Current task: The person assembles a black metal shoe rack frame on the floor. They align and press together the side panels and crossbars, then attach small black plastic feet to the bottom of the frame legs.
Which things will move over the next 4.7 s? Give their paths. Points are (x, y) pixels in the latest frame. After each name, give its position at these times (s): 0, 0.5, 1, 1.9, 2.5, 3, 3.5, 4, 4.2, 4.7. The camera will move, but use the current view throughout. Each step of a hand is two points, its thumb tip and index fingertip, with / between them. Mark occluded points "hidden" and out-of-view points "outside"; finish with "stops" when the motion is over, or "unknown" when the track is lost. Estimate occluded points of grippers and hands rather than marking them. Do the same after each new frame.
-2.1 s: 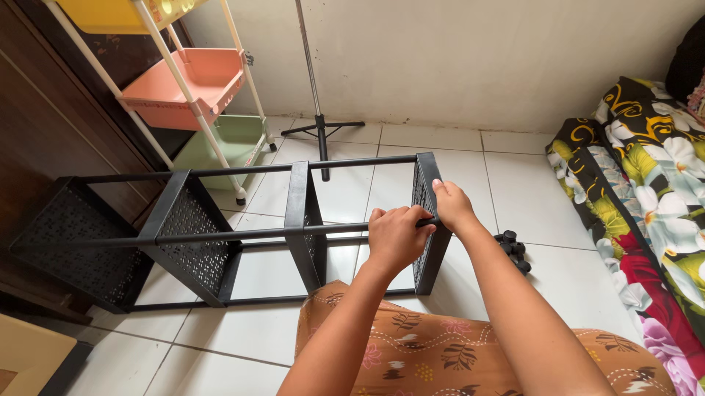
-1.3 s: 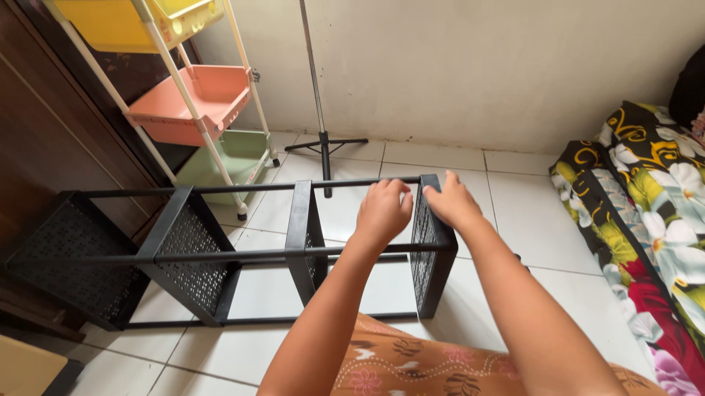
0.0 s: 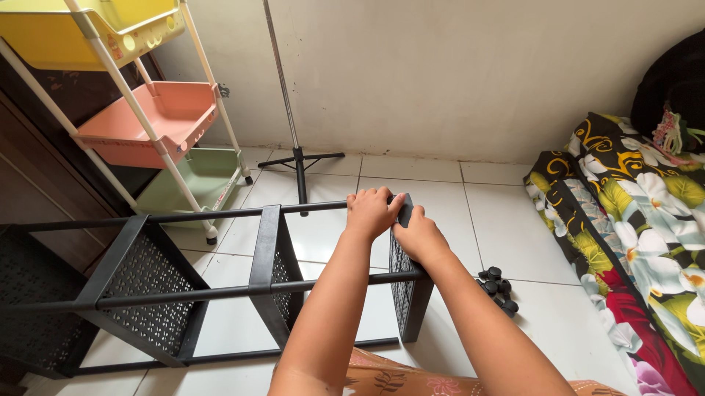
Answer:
black shoe rack frame: (209, 279) (209, 280) (209, 279) (206, 282) (214, 290) (208, 295) stops
left hand: (404, 198)/(389, 200) (407, 200)/(399, 192) (409, 200)/(410, 195) (405, 198)/(405, 198) (411, 258)/(397, 285) (402, 259)/(401, 287) (391, 247)/(381, 256) (306, 248)/(288, 231) (304, 248)/(293, 241) (300, 245)/(287, 241)
right hand: (393, 221)/(416, 220) (394, 224)/(415, 218) (392, 223)/(415, 216) (396, 220)/(416, 197) (426, 248)/(415, 251) (427, 251)/(418, 240) (421, 246)/(438, 221) (386, 244)/(408, 207) stops

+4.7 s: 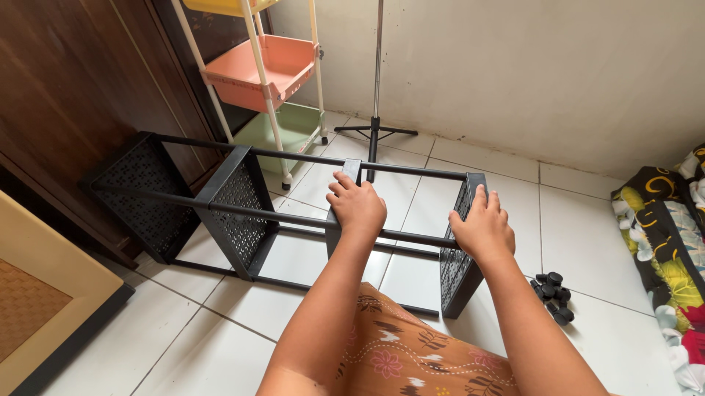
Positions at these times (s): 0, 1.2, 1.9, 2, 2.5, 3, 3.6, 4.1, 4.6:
left hand: (372, 197)/(360, 192) (372, 199)/(361, 195) (372, 199)/(360, 195) (372, 198)/(359, 194) (466, 251)/(454, 239) (474, 250)/(466, 249) (474, 250)/(469, 252) (467, 226)/(463, 232) (503, 171)/(461, 175)
right hand: (452, 214)/(485, 187) (450, 216)/(484, 187) (450, 216)/(484, 188) (451, 215)/(485, 188) (473, 196)/(482, 186) (475, 195)/(484, 186) (471, 196)/(483, 186) (475, 195)/(490, 185) (463, 210)/(489, 205)

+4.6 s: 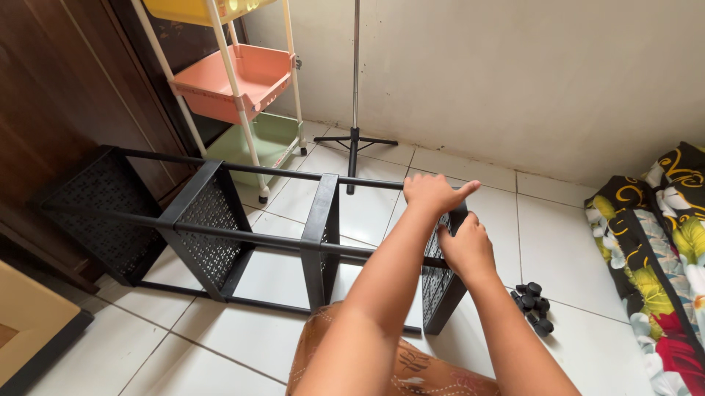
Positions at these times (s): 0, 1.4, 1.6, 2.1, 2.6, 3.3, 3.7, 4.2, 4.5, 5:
black shoe rack frame: (262, 236) (259, 237) (259, 237) (252, 244) (248, 256) (250, 248) (273, 248) (288, 238) (293, 240) (294, 242)
left hand: (479, 186)/(439, 190) (463, 192)/(437, 199) (463, 191)/(436, 202) (462, 182)/(431, 199) (341, 200)/(337, 200) (324, 203)/(320, 205) (337, 207)/(335, 205) (344, 215)/(344, 200) (354, 242)/(335, 218) (358, 229)/(335, 220)
right hand: (440, 227)/(466, 221) (435, 229)/(467, 225) (443, 227)/(471, 220) (448, 240)/(475, 228) (443, 252)/(483, 221) (458, 226)/(448, 231) (478, 227)/(467, 210) (471, 233)/(487, 223) (462, 256)/(462, 240) (462, 261)/(465, 249)

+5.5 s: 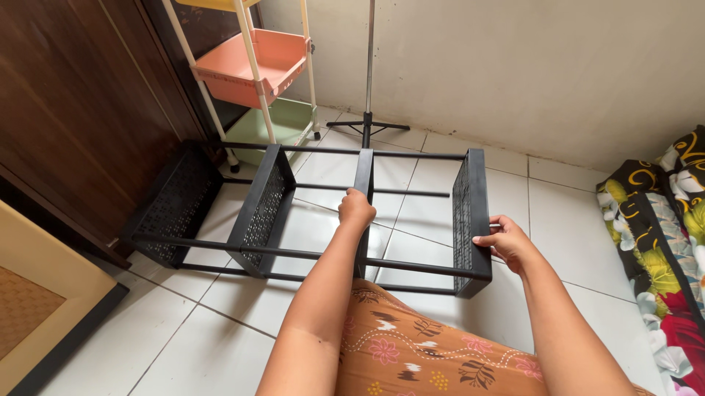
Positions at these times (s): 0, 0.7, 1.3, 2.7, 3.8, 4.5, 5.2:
black shoe rack frame: (312, 216) (318, 202) (307, 214) (311, 213) (305, 213) stops
left hand: (367, 210)/(351, 197) (397, 181)/(376, 169) (502, 234)/(494, 217) (501, 225)/(489, 225) (519, 231)/(485, 231) (463, 171)/(468, 158) (486, 163)/(468, 165)
right hand: (476, 240)/(483, 223) (473, 271)/(485, 253) (488, 278)/(489, 264) (517, 234)/(516, 214) (517, 250)/(505, 229) (482, 185)/(504, 164) (482, 189)/(497, 167)

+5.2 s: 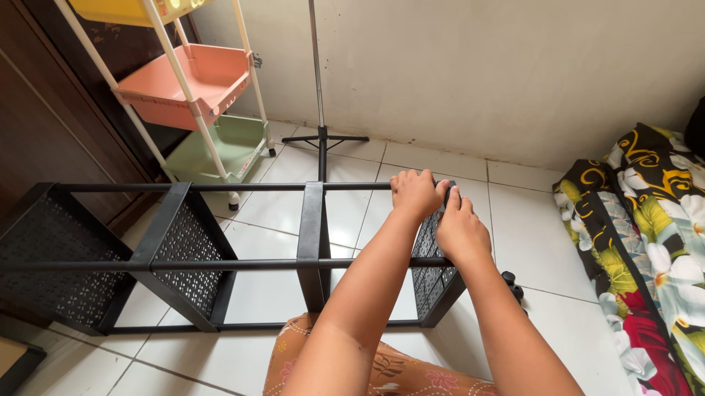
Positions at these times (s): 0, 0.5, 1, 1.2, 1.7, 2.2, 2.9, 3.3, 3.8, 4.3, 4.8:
left hand: (447, 183)/(429, 185) (460, 177)/(430, 197) (451, 183)/(422, 185) (449, 182)/(419, 181) (447, 183)/(420, 182) (419, 186)/(403, 172) (313, 217)/(295, 196) (312, 215)/(293, 191) (314, 218)/(295, 194) stops
right hand: (444, 214)/(458, 188) (440, 214)/(467, 186) (438, 214)/(466, 186) (438, 215)/(464, 186) (436, 216)/(462, 187) (435, 217)/(457, 193) (432, 226)/(450, 194) (432, 232)/(454, 201) stops

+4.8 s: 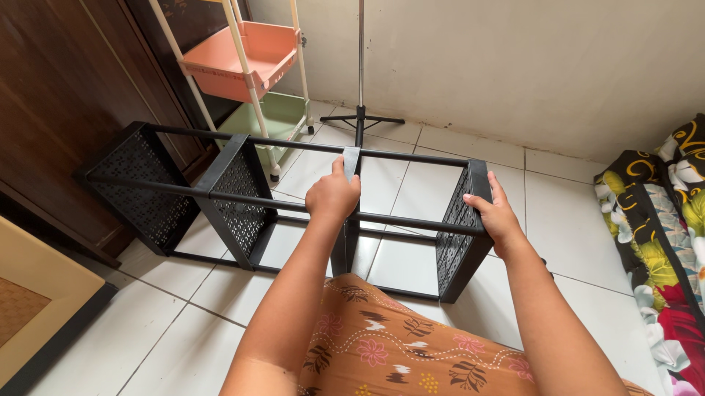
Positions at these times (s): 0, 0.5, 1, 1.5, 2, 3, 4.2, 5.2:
left hand: (353, 181)/(337, 161) (462, 213)/(445, 225) (457, 214)/(445, 241) (461, 213)/(447, 237) (471, 225)/(458, 232) (466, 219)/(452, 233) stops

